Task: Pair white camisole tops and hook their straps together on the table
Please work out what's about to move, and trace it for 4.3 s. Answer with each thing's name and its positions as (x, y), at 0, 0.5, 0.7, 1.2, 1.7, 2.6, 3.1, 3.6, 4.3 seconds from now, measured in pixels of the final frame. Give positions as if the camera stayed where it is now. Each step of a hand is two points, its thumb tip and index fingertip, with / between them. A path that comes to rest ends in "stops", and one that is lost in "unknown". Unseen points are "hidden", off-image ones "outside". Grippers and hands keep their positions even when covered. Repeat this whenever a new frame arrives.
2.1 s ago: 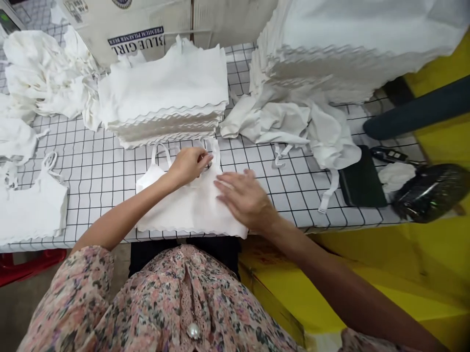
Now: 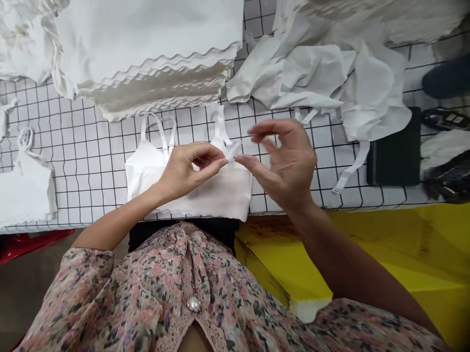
left hand: (229, 161)/(223, 168) (217, 174)/(210, 167) (216, 174)/(211, 171) (219, 173)/(217, 176) (220, 173)/(217, 176) (220, 172)/(217, 176) (220, 172)/(218, 175) (218, 175)/(214, 171) (205, 173)/(210, 160)
right hand: (230, 159)/(236, 139) (225, 163)/(229, 165) (225, 166)/(226, 168) (221, 171)/(222, 172) (219, 172)/(223, 173) (225, 172)/(226, 176) (224, 163)/(229, 175) (225, 126)/(231, 123) (221, 128)/(209, 109)

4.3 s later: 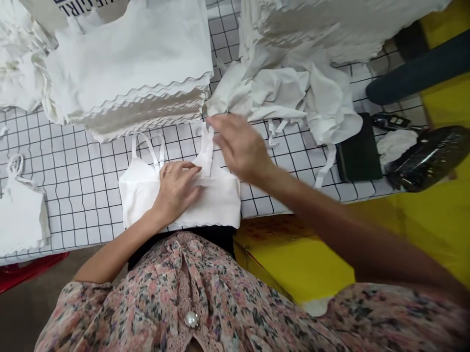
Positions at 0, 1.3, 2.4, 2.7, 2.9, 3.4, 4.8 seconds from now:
white camisole top: (182, 198) (172, 196) stops
white camisole top: (275, 93) (338, 37) hidden hidden hidden hidden hidden
left hand: (196, 184)/(199, 172) (157, 197)/(163, 186) unknown
right hand: (206, 143)/(193, 127) outside/(352, 19) unknown

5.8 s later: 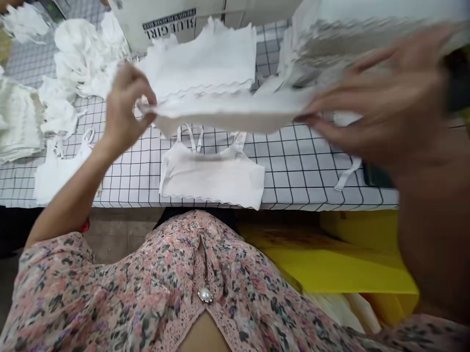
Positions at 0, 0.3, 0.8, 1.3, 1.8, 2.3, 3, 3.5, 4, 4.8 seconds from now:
white camisole top: (226, 111) (217, 163) (216, 172) (215, 175) (216, 175) (215, 173) (216, 180) (205, 178) (205, 172) (210, 170)
left hand: (157, 111)/(161, 98) (161, 169)/(169, 169) (162, 181)/(171, 182) (174, 171)/(176, 160) (171, 140)/(173, 143) (147, 116)/(145, 123) (146, 171)/(141, 171) (172, 134)/(166, 143) (188, 141)/(186, 148) (198, 144)/(193, 150)

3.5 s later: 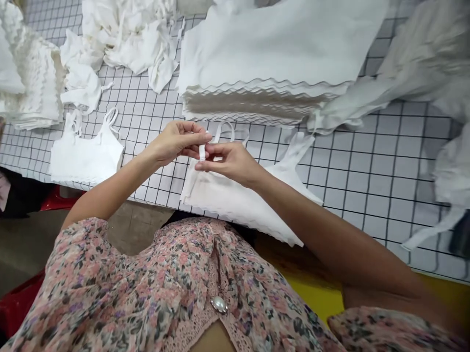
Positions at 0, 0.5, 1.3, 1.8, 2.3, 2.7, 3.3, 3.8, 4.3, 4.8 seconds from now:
white camisole top: (246, 198) (248, 191) (252, 188) (251, 190) (253, 194) (252, 196) (251, 194) (250, 194) (250, 193) (248, 190)
left hand: (215, 133)/(203, 141) (236, 148)/(226, 152) (245, 152)/(234, 156) (232, 173)/(230, 167) (237, 175)/(234, 176) (237, 175)/(234, 176) (241, 175)/(234, 178) (239, 175)/(234, 179) stops
right hand: (193, 167)/(201, 165) (231, 141)/(233, 142) (242, 150)/(249, 143) (247, 153)/(245, 152) (246, 168)/(243, 172) (240, 172)/(240, 176) (242, 170)/(244, 177) (244, 172)/(244, 180) (249, 176)/(248, 179) (246, 180)/(245, 182)

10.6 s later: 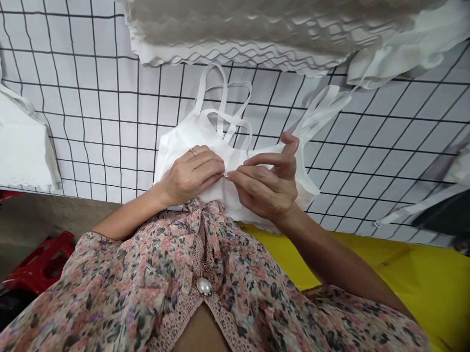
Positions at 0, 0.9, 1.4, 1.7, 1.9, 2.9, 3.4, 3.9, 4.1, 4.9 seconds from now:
white camisole top: (230, 186) (230, 187) (229, 189) (230, 190) (230, 191) (237, 197) (232, 195) (232, 192) (234, 194) (225, 193)
left hand: (224, 170)/(221, 175) (223, 170)/(222, 178) (223, 172)/(220, 173) (219, 168)/(217, 169) (221, 168)/(213, 169) (240, 166)/(222, 167) (242, 167)/(223, 167) (238, 171)/(222, 168) (237, 172)/(221, 171) (192, 170)/(192, 164)
right hand: (233, 175)/(227, 181) (238, 175)/(231, 182) (234, 176)/(229, 183) (239, 179)/(234, 187) (239, 179)/(232, 186) (246, 172)/(241, 179) (225, 180)/(236, 186) (230, 164)/(236, 174) (233, 169)/(241, 171) (221, 176)/(224, 181)

